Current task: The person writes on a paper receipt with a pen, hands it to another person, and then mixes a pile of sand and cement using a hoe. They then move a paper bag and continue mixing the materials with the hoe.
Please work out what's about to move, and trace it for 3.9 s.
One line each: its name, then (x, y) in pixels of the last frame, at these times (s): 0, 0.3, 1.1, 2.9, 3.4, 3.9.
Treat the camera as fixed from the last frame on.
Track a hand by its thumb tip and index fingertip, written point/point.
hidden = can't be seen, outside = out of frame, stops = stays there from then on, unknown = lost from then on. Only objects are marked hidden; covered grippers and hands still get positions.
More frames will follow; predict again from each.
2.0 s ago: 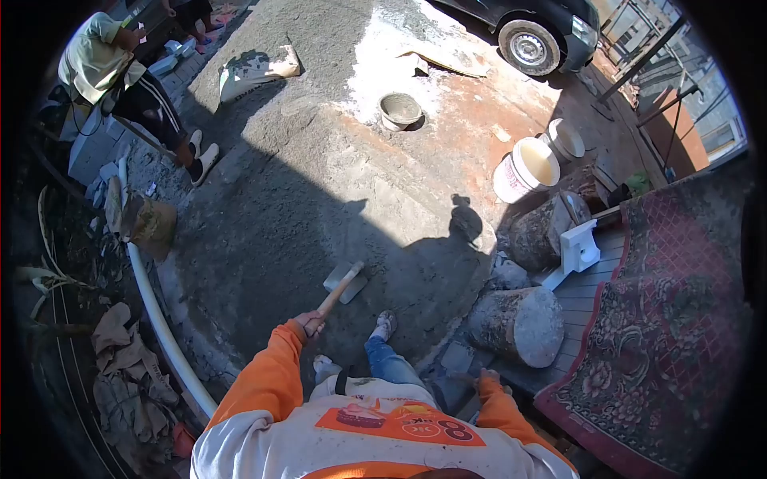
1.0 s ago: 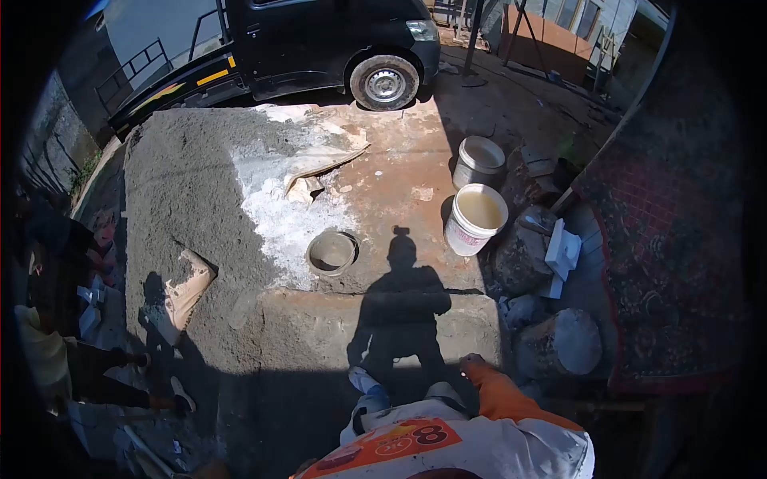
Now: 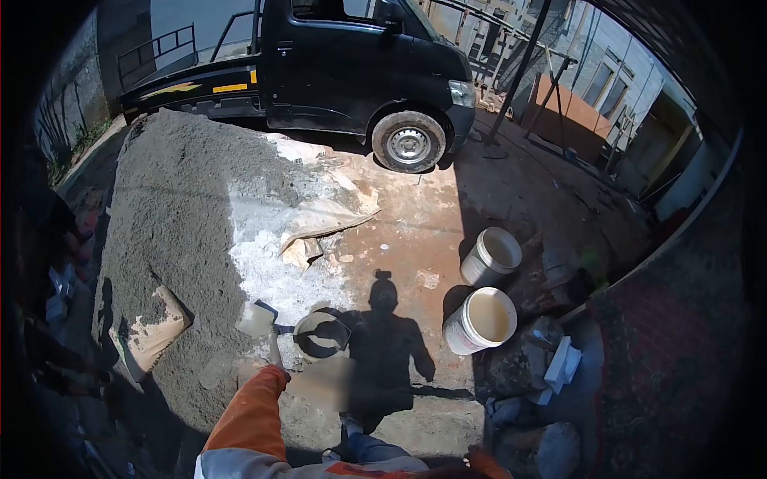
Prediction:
wooden-handled hoe: (271, 340) (301, 351) (312, 430) (147, 348) (169, 314) (194, 332)
small cement-stained bucket: (321, 335) (347, 329) (290, 339) stops
left hand: (282, 385)/(279, 380) (298, 389)/(288, 393) outside (150, 371)/(153, 372) (165, 340)/(165, 341) (185, 373)/(184, 378)
right hand: (465, 456)/(466, 452) (441, 440)/(440, 445) (327, 391)/(326, 398) (320, 355)/(323, 354) (249, 281)/(251, 285) (198, 318)/(200, 327)

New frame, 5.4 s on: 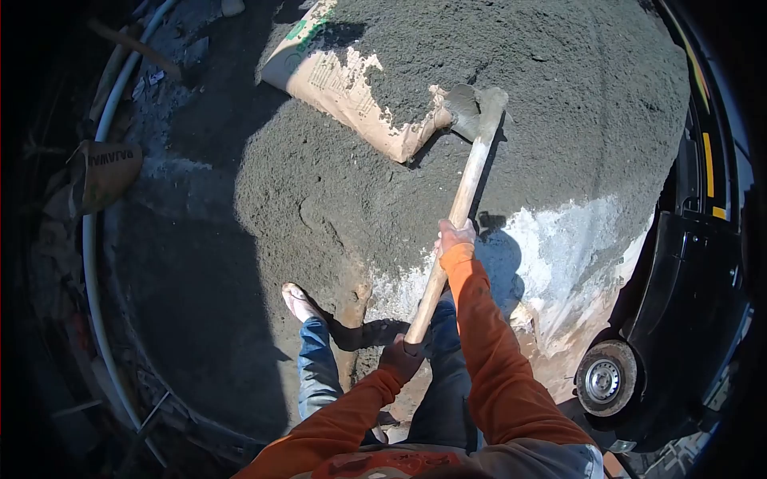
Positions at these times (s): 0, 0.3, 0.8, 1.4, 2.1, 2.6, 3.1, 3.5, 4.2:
wooden-handled hoe: (461, 206) (493, 178) (436, 168) (429, 180) (414, 203) (368, 222) (406, 271) (403, 261) (235, 214)
brown paper cement bag (tear-off half): (401, 126) (401, 126) (401, 126) (401, 126) (401, 126) (394, 134) (388, 161) (389, 164) (388, 171)
left hand: (418, 348)/(405, 340) (400, 321)/(389, 313) (398, 335)/(387, 323) (377, 329)/(362, 319) (374, 378)/(363, 368) (374, 368)/(360, 362) (290, 301)/(288, 299) (347, 365)/(338, 356) (182, 283)/(170, 253)
right hand: (441, 220)/(451, 221) (451, 198)/(459, 198) (416, 188)/(428, 185) (411, 174)/(415, 184) (378, 247)/(386, 251) (356, 239)/(362, 246) (381, 307)/(386, 308) (377, 290)/(382, 292) (302, 189)/(313, 192)

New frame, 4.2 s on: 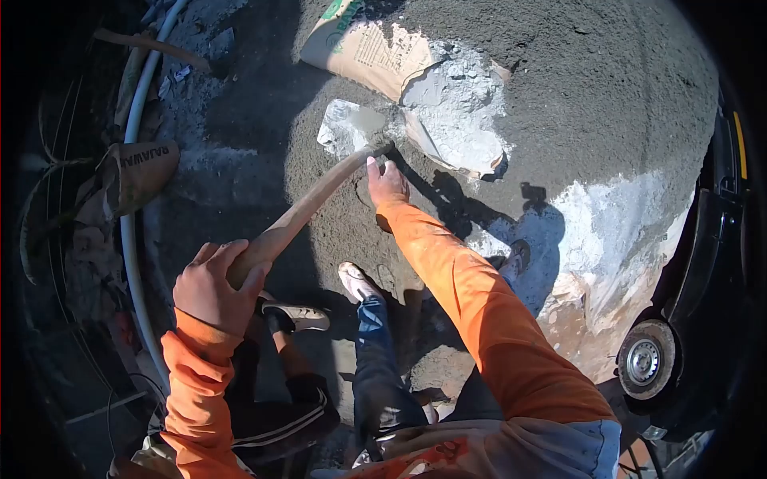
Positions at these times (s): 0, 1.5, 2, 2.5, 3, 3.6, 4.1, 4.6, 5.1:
wooden-handled hoe: (318, 195) (538, 173) (486, 162) (487, 155) (496, 159) (513, 168) (481, 168) (466, 170) (440, 202)
brown paper cement bag (tear-off half): (455, 146) (542, 199) (568, 194) (550, 202) (578, 210) (610, 273) (523, 386) (511, 386) (528, 359)
left hand: (260, 275)/(242, 244) (532, 145)/(505, 139) (467, 138)/(443, 138) (475, 123)/(452, 126) (473, 124)/(453, 127) (504, 104)/(477, 98) (480, 74)/(452, 76) (441, 124)/(409, 129) (383, 282)/(350, 263)
right hand: (368, 166)/(379, 169) (561, 201)/(559, 202) (591, 194)/(605, 192) (554, 205)/(554, 200) (606, 220)/(608, 220) (619, 300)/(619, 294) (552, 397)/(549, 393) (554, 362)/(544, 362) (535, 330)/(536, 334)

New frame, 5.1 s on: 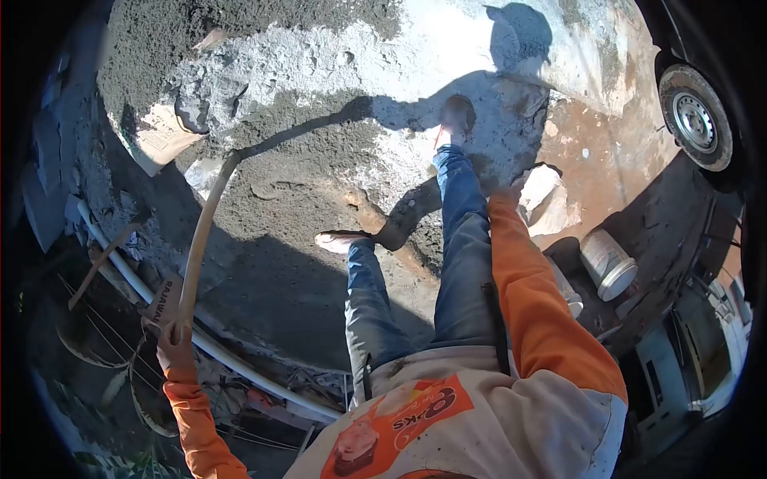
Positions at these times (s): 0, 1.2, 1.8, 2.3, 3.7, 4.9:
wooden-handled hoe: (204, 228) (281, 247) (381, 170) (308, 222) (270, 261) (282, 282)
left hand: (186, 325)/(177, 325) (329, 336)/(323, 335) (312, 253)/(308, 239) (254, 318)/(247, 306) (252, 361)/(241, 350) (266, 352)/(258, 343)
right hand: (496, 176)/(507, 176) (272, 261)/(275, 263) (407, 116)/(407, 126) (315, 186)/(318, 190) (271, 237)/(275, 242) (289, 245)/(298, 248)

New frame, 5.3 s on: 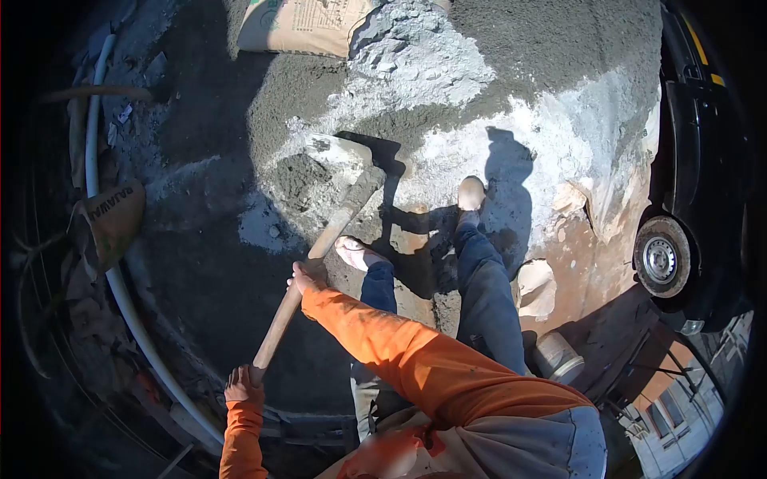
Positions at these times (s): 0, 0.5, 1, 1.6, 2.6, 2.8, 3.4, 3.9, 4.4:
wooden-handled hoe: (315, 255) (524, 133) (400, 194) (333, 275) (339, 284) (312, 296) (493, 125) (350, 228) (323, 284)
left hand: (257, 377)/(250, 364) (473, 178)/(465, 164) (337, 305)/(325, 274) (305, 380)/(299, 376) (303, 394)/(291, 380) (297, 414)/(287, 406) (439, 179)/(435, 168) (308, 353)/(292, 331) (315, 404)/(307, 400)
right hand: (297, 261)/(299, 266) (524, 108)/(519, 115) (399, 163)/(394, 171) (322, 271)/(325, 273) (329, 272)/(332, 278) (296, 311)/(300, 317) (496, 97)/(492, 106) (341, 207)/(343, 212) (308, 301)/(311, 306)

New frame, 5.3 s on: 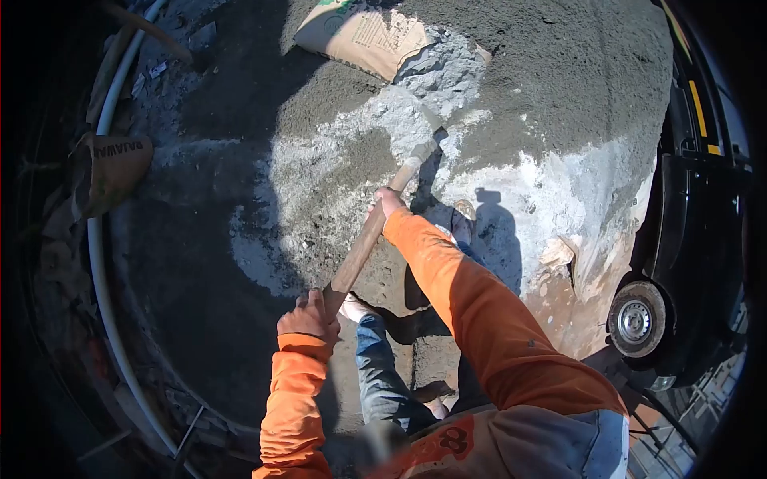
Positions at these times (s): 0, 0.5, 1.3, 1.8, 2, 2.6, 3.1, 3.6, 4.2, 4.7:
wooden-handled hoe: (378, 218) (284, 323) (461, 215) (331, 304) (312, 325) (476, 228) (391, 308) (348, 316) (245, 265) (264, 334)
left hand: (332, 323)/(315, 298) (280, 434)/(270, 426) (439, 293)/(420, 263) (287, 411)/(271, 392) (278, 431)/(265, 419) (460, 308)/(438, 292) (341, 390)/(326, 366) (293, 387)/(283, 368) (191, 345)/(186, 322) (284, 430)/(274, 423)
right hand: (376, 191)/(377, 197) (271, 330)/(275, 334) (453, 191)/(450, 197) (322, 291)/(322, 296) (295, 328)/(296, 333) (470, 201)/(468, 210) (401, 276)/(397, 282) (357, 287)/(358, 294) (255, 245)/(263, 254) (258, 345)/(275, 338)

